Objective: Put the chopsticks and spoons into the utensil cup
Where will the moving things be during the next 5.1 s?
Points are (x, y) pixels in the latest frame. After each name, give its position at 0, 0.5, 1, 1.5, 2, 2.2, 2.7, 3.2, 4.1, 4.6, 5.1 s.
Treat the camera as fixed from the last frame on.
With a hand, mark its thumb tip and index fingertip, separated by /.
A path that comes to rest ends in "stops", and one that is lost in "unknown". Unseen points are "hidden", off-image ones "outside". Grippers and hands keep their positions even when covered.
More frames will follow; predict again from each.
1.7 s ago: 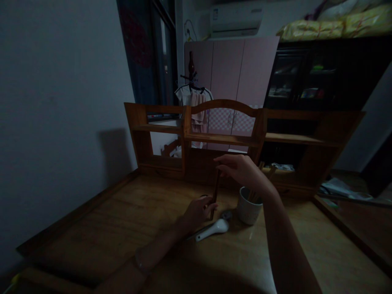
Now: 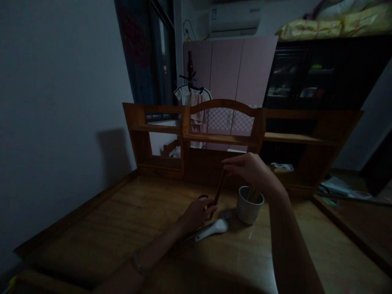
dark brown chopsticks: (219, 189) (220, 187) (221, 187) (222, 187) (221, 189) (220, 190) (216, 190) (215, 189) hidden hidden (268, 187)
right hand: (226, 167)/(222, 163) (227, 165)/(223, 164) (227, 167)/(225, 169) (230, 167)/(230, 168) (228, 169)/(230, 167) (226, 171)/(227, 167) (218, 173)/(219, 172) (215, 173)/(217, 173) unknown

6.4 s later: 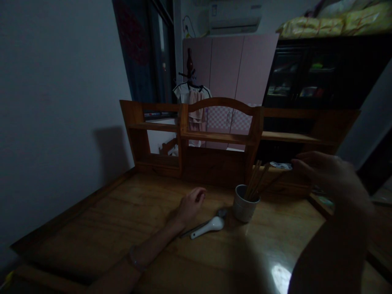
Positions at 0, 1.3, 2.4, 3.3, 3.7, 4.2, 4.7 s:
metal spoon: hidden (210, 198) (212, 203) (207, 188) (208, 179) (229, 180) (254, 182)
left hand: (204, 196)/(207, 193) (214, 214)/(216, 206) (210, 222)/(211, 221) (200, 201)/(216, 189) (204, 196)/(210, 200) (199, 192)/(205, 194) (200, 194)/(204, 196)

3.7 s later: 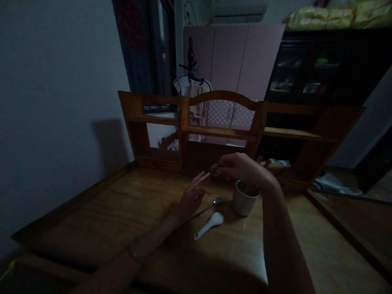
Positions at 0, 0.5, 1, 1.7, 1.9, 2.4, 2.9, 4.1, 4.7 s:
metal spoon: (209, 173) (231, 175) (255, 177) (250, 190) hidden hidden hidden hidden hidden
long-handled metal spoon: (203, 211) (203, 211) (203, 211) (203, 211) (203, 211) (203, 211) (209, 207) (208, 187) (208, 186)
left hand: (204, 191)/(211, 194) (200, 186)/(205, 189) (201, 188)/(205, 191) (201, 189)/(205, 191) (201, 188)/(205, 191) (200, 188)/(205, 190) (211, 202)/(208, 202) (208, 190)/(208, 190) (207, 189)/(207, 189)

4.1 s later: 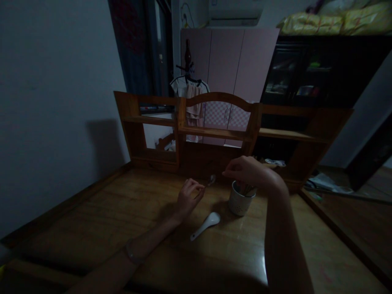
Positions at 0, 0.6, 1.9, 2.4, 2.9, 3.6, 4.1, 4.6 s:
right hand: (224, 174)/(229, 178) (215, 182)/(216, 177) (213, 179)/(214, 178) (213, 182)/(213, 178) (213, 181)/(213, 179) (212, 185)/(211, 182) (210, 185)/(208, 185) (208, 183)/(208, 184)

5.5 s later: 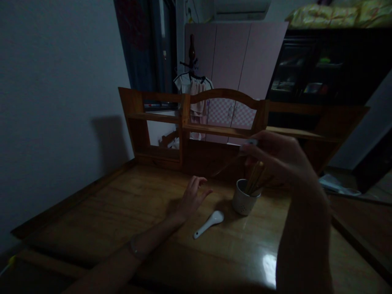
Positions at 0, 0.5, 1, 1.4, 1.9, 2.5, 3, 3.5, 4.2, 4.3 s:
long-handled metal spoon: (233, 160) (258, 170) (249, 176) (246, 185) (247, 187) hidden hidden hidden hidden hidden
white ceramic soup spoon: (210, 222) (210, 222) (210, 222) (210, 222) (210, 222) (211, 222) (212, 221) (210, 202) (205, 194) (205, 193)
left hand: (211, 190)/(207, 182) (205, 192)/(207, 190) (205, 193)/(207, 192) (205, 194)/(207, 192) (205, 194)/(207, 192) (221, 223)/(216, 210) (219, 224)/(210, 215) (210, 197)/(209, 201) (205, 188)/(206, 189) (205, 188)/(207, 189)
right hand: (246, 149)/(244, 150) (264, 157)/(263, 160) (248, 165)/(249, 167) (244, 179)/(247, 182) (247, 186)/(255, 190) (252, 156)/(255, 167) (256, 151)/(259, 162) (253, 156)/(253, 156) (211, 179)/(208, 175) (210, 180)/(206, 175)

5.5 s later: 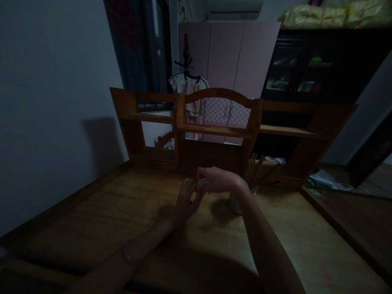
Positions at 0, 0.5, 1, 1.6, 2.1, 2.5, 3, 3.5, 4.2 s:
white ceramic soup spoon: (200, 192) (201, 190) (204, 190) (204, 186) (208, 187) (210, 175) (247, 165) (239, 179) (236, 186)
left hand: (201, 191)/(204, 188) (202, 191)/(206, 187) (199, 181)/(209, 189) (203, 192)/(204, 195) (209, 194)/(204, 194) (207, 190)/(203, 182) (196, 188)/(195, 185) stops
right hand: (203, 189)/(200, 183) (204, 188)/(200, 185) (209, 178)/(204, 180) (212, 177)/(206, 177) (211, 177)/(207, 178) (216, 172)/(212, 170) (255, 158)/(251, 155) (242, 172)/(238, 170) (237, 181)/(233, 181)

